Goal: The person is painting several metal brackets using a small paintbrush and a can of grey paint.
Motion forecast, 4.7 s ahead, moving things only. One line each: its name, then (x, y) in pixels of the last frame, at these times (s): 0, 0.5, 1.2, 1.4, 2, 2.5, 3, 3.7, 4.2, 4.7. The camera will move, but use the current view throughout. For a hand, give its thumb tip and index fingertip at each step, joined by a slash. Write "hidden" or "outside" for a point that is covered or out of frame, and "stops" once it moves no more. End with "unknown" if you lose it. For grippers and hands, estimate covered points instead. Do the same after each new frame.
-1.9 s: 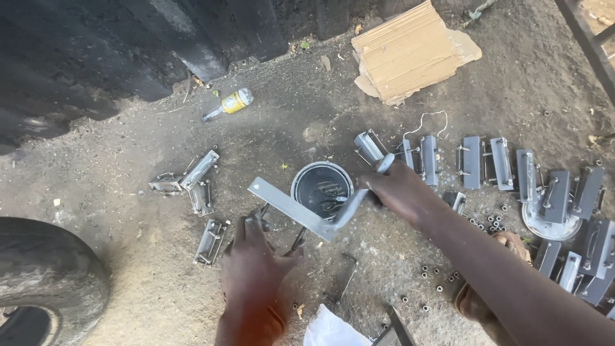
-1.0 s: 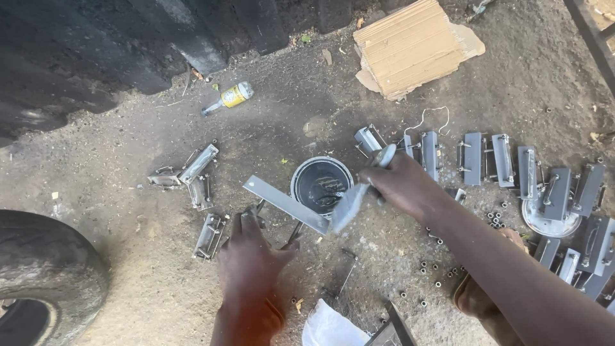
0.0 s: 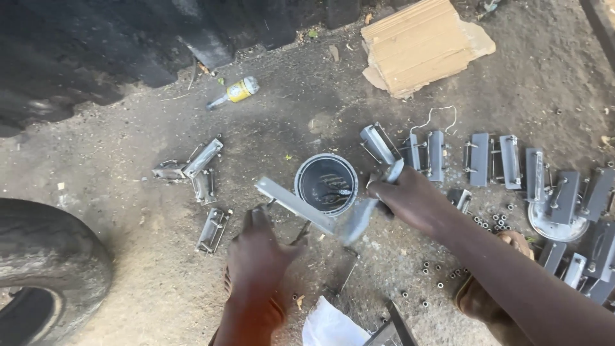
paintbrush: (371, 204) (372, 203) (368, 158) (366, 160) (344, 163) (343, 156) (340, 164) (360, 153) (370, 154) (401, 141)
metal angle bracket with bolt: (296, 206) (284, 206) (271, 192) (272, 199) (292, 199) (289, 202) (274, 195) (311, 179) (308, 190) (306, 197)
left hand: (304, 236)/(269, 216) (296, 231)/(264, 231) (223, 216)/(282, 216) (233, 214)/(279, 216) (264, 214)/(298, 216) (262, 213)/(289, 220) (252, 226)/(281, 224) (366, 158)/(388, 173) unknown
right hand: (369, 187)/(375, 212) (362, 187)/(384, 211) (392, 130)/(390, 143) (392, 129)/(393, 142) (348, 146)/(340, 166) (362, 136)/(349, 151) (352, 145)/(344, 165) (368, 135)/(365, 148) (375, 140)/(369, 147) (409, 110)/(397, 134)

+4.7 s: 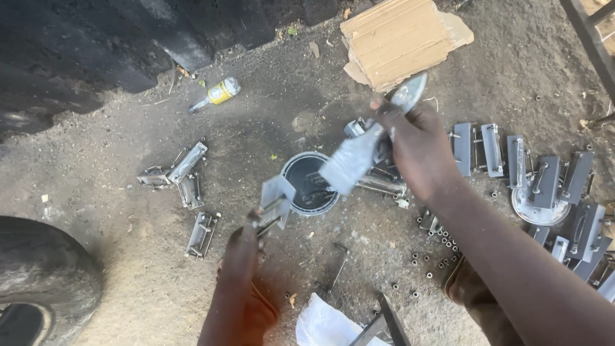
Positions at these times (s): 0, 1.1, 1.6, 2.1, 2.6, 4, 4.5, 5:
paintbrush: (370, 139) (359, 269) (398, 199) (410, 225) (399, 217) (347, 212) (378, 214) (362, 202)
metal angle bracket with bolt: (277, 200) (294, 214) (322, 204) (350, 222) (355, 225) (344, 224) stops
square U-bolt: (339, 269) (343, 255) (350, 248) (371, 227) (364, 223) (333, 225) (338, 221) (341, 220)
left hand: (271, 317)/(273, 275) (282, 244)/(297, 259) (329, 260)/(280, 211) (352, 271)/(314, 231) (353, 280)/(316, 231) (349, 273)/(308, 228) (347, 270)/(305, 226) (343, 272)/(306, 238)
right hand: (375, 108)/(366, 132) (344, 283)/(338, 280) (389, 212)/(387, 193) (359, 200)/(371, 208) (353, 199)/(366, 202) (338, 232)/(338, 234) (330, 226)/(342, 180) (334, 229)/(342, 193)

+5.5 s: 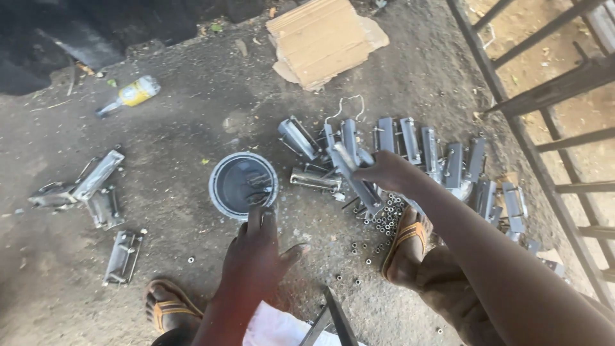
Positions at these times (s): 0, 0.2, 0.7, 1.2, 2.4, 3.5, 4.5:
paintbrush: (367, 159) (403, 169) (382, 108) (385, 132) (305, 256) (336, 244) (301, 217)
metal angle bracket with bolt: (355, 180) (392, 182) (368, 116) (364, 100) stops
square U-bolt: (354, 176) (392, 179) (371, 112) (368, 99) stops
metal angle bracket with holes: (368, 184) (368, 184) (368, 184) (368, 184) (262, 262) (251, 235) (271, 208)
square U-bolt: hidden (374, 198) (374, 198) (374, 198) (287, 236) (316, 216) (315, 253)
square U-bolt: hidden (361, 198) (361, 198) (361, 198) (258, 208) (270, 197) (292, 207)
left hand: (300, 251)/(273, 226) (305, 254)/(280, 226) (281, 249)/(279, 235) (293, 258)/(269, 232) (256, 233)/(269, 234) (251, 210)/(258, 212) (276, 225)/(279, 224)
right hand: (354, 182)/(369, 181) (392, 183)/(400, 186) (369, 114)/(382, 106) (379, 136)/(379, 142) (263, 268)/(281, 256) (299, 212)/(297, 217) (280, 247)/(289, 240)

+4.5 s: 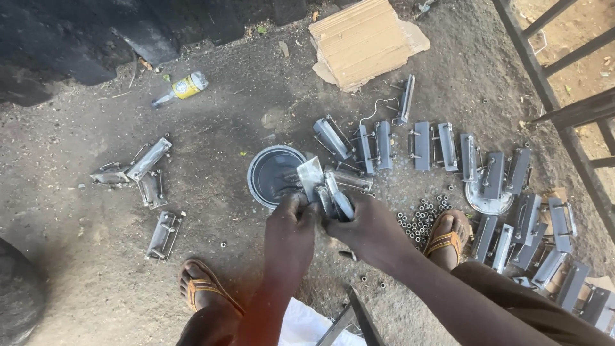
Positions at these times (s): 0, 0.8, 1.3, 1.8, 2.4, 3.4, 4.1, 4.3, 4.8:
paintbrush: (341, 202) (388, 218) (401, 205) (398, 218) (391, 212) (299, 168) (280, 169) (279, 170) (305, 147)
metal angle bracket with holes: (315, 187) (316, 219) (340, 212) (333, 228) (333, 220) (233, 216) (203, 208) (206, 207) (217, 191)
square U-bolt: (325, 200) (352, 195) (355, 233) stops
left hand: (315, 209)/(316, 209) (306, 210)/(313, 210) (323, 210)/(331, 220) (313, 210)/(310, 201) (304, 217)/(309, 245) (204, 230)/(217, 255) (182, 217)/(192, 232) (190, 215)/(193, 237) (191, 206)/(199, 227)
right hand: (319, 228)/(327, 223) (348, 199)/(347, 191) (371, 173)/(367, 181) (351, 199)/(353, 195) (348, 210)/(347, 207) (301, 142)/(300, 166) (276, 173)/(278, 163) (276, 173)/(277, 165) (318, 136)/(316, 136)

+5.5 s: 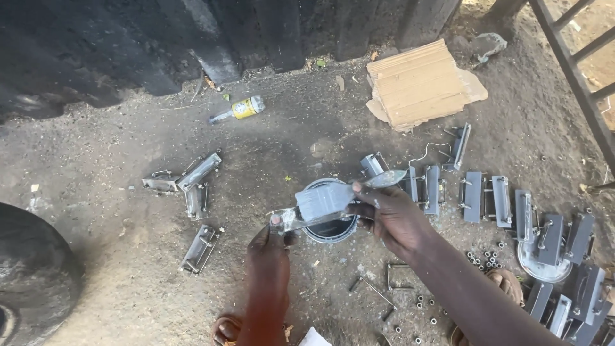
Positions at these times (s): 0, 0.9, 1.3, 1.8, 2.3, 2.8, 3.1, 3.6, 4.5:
paintbrush: (346, 193) (352, 189) (365, 183) (384, 177) (340, 196) (357, 189) (400, 169) (358, 190) (345, 183)
metal angle bracket with holes: (300, 217) (295, 209) (293, 208) (293, 207) (311, 215) (311, 213) (309, 208) (340, 228) (339, 229)
left hand: (277, 225)/(295, 227) (263, 228)/(276, 217) (260, 228)/(269, 221) (255, 236)/(263, 221) (287, 234)/(297, 222) (281, 221)/(293, 216) (277, 229)/(293, 228) (304, 235)/(315, 231) (309, 240)/(325, 228)
right hand: (356, 189)/(350, 191) (354, 184)/(346, 192) (371, 178)/(367, 183) (391, 175)/(384, 174) (348, 189)/(342, 192) (357, 186)/(353, 189) (399, 167)/(403, 167) (365, 178)/(362, 187) (344, 182)/(339, 192)

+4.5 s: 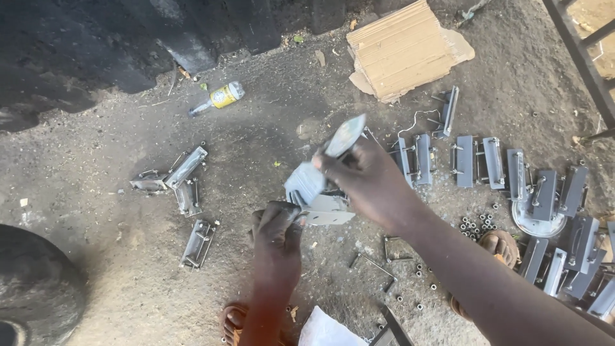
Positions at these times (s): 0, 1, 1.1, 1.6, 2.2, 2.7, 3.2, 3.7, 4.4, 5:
paintbrush: (323, 163) (370, 150) (366, 159) (372, 156) (349, 153) (349, 151) (336, 160) (339, 161) (331, 168) (380, 149)
metal angle bracket with holes: (325, 210) (296, 195) (292, 194) (282, 192) (304, 195) (318, 201) (324, 205) (314, 202) (293, 205) (291, 193)
left hand: (295, 224)/(310, 211) (258, 218)/(267, 204) (253, 216)/(260, 200) (245, 207)/(246, 197) (274, 212)/(276, 201) (287, 212)/(293, 200) (288, 208)/(296, 202) (282, 210)/(282, 204) (262, 218)/(268, 207) (245, 222)/(253, 208)
right hand: (321, 162)/(318, 173) (372, 144)/(366, 144) (366, 153)/(360, 156) (378, 151)/(369, 154) (358, 141)/(355, 150) (354, 143)/(352, 146) (344, 148)/(331, 161) (347, 149)/(339, 160) (331, 168)/(326, 171) (372, 146)/(369, 150)

